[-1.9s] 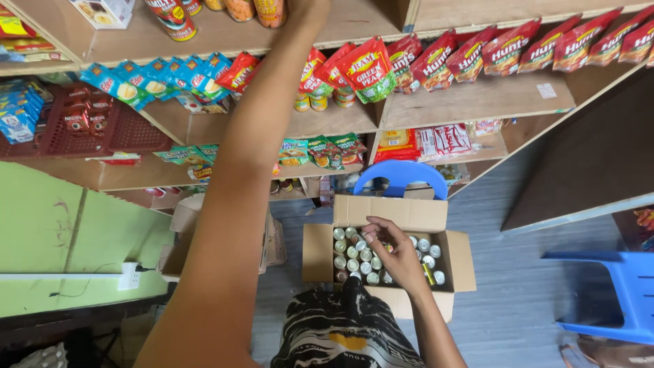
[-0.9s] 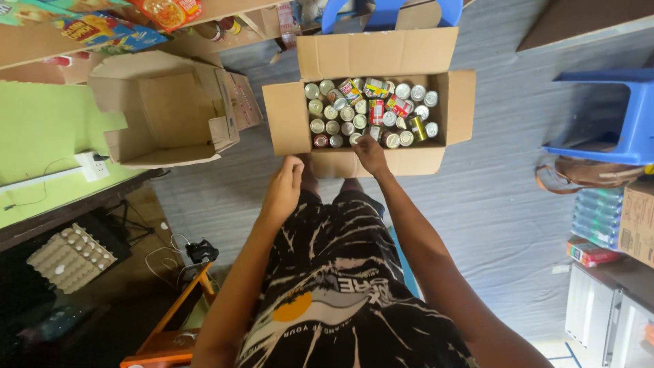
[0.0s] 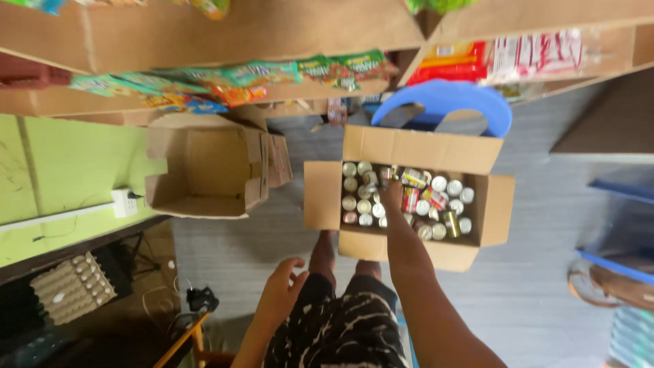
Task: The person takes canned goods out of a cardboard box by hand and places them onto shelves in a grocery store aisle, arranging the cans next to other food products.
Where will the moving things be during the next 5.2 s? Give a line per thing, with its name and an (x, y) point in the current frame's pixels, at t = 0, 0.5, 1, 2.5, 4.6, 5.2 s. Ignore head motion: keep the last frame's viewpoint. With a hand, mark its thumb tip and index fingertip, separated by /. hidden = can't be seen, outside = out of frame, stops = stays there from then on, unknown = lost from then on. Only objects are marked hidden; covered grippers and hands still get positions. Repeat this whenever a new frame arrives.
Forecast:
green-labelled sardine can: (389, 175) (370, 214) (280, 361) hidden hidden hidden
left hand: (306, 274)/(301, 262) (326, 260)/(317, 245) (331, 276)/(300, 228) outside (348, 174)/(328, 144) (348, 254)/(343, 238)
right hand: (376, 188)/(397, 177) (371, 216)/(373, 210) (326, 266)/(349, 230) (357, 296)/(371, 265) (424, 260)/(423, 248) (414, 241)/(421, 237)

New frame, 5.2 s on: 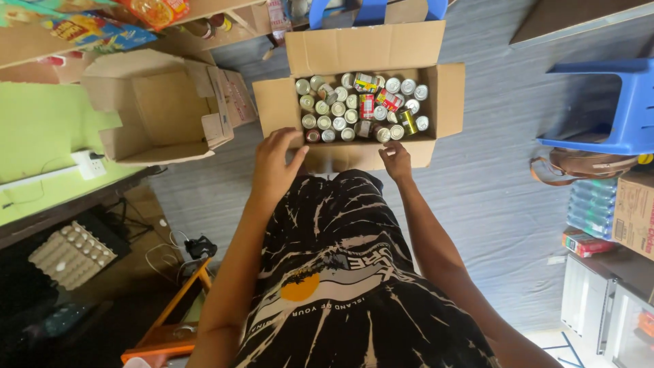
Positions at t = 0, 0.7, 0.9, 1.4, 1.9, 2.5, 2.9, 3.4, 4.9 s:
red Family's sardine can: (382, 134) (375, 127) (372, 132) (367, 125) (334, 147) (231, 122) (109, 54) hidden hidden
left hand: (305, 148)/(298, 133) (303, 175)/(294, 159) (302, 176)/(293, 161) (304, 174)/(295, 159) (334, 163)/(313, 123) (244, 149)/(199, 100) (99, 113)/(2, 19) unknown
right hand: (379, 150)/(385, 146) (367, 139)/(381, 119) (365, 139)/(380, 122) (369, 124)/(381, 115) (341, 126)/(332, 118) (230, 146)/(234, 103) (116, 87)/(126, 20) unknown

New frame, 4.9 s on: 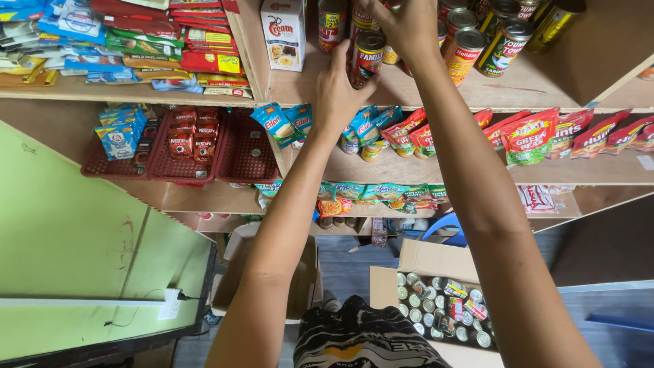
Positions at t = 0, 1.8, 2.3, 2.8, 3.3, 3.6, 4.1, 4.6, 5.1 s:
red and yellow Sulit can: (475, 309) (475, 309) (475, 309) (475, 309) (475, 309) (475, 309) (475, 309) (475, 309) (496, 283)
left hand: (378, 73)/(349, 39) (320, 34)/(316, 39) unknown

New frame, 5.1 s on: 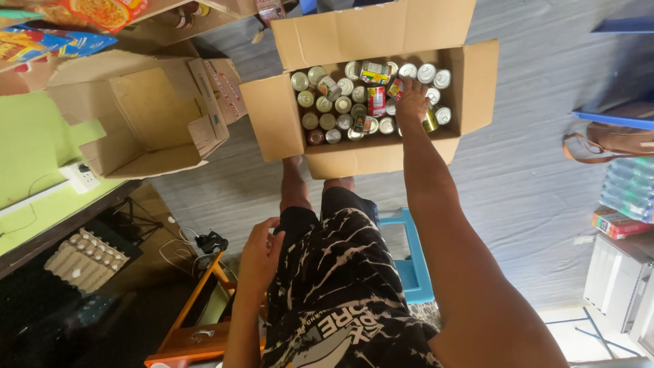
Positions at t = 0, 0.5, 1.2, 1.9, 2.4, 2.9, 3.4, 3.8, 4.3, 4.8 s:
red and yellow Sulit can: (400, 89) (383, 110) (151, 218) hidden hidden hidden hidden hidden hidden hidden
left hand: (283, 234)/(278, 218) (288, 227)/(280, 209) (158, 261)/(62, 243) unknown
right hand: (395, 104)/(409, 78) (384, 121)/(383, 118) (195, 238)/(183, 190) (146, 255)/(132, 211) (143, 257)/(129, 216) (153, 259)/(142, 219) (213, 252)/(209, 218) (298, 223)/(298, 197) (343, 216)/(343, 198) (357, 163)/(360, 149)

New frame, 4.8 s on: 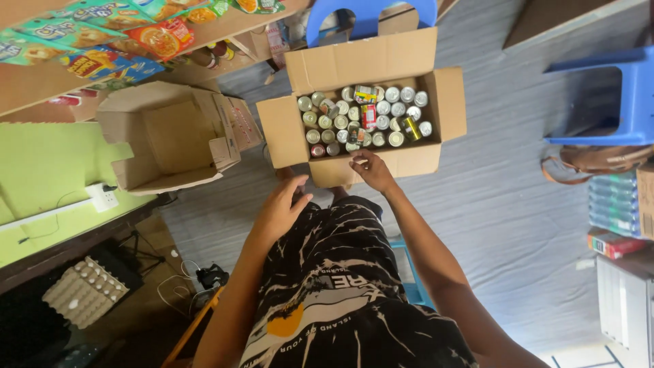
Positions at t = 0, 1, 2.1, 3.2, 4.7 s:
small dark can with silver lid: hidden hidden (394, 130) outside outside
left hand: (309, 196)/(304, 176) (304, 206)/(297, 188) (299, 199)/(292, 181) (282, 172)/(262, 149) (287, 178)/(275, 159)
right hand: (350, 164)/(351, 154) (397, 141)/(417, 129) (383, 138)/(394, 128) (326, 22)/outside outside

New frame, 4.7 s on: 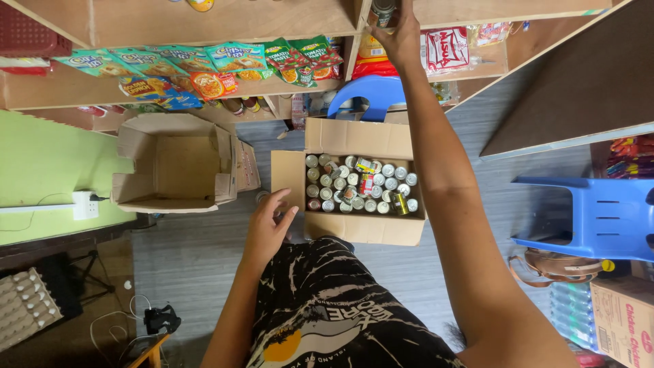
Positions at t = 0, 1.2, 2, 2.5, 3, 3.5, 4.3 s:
small dark can with orange picture: (349, 194) (349, 194) (349, 194) (349, 194) (349, 194) (349, 190) (334, 181)
right hand: (369, 26)/outside (373, 6)/outside outside outside (377, 63)/(387, 63) (345, 200)/(353, 182) (337, 187)/(340, 184)

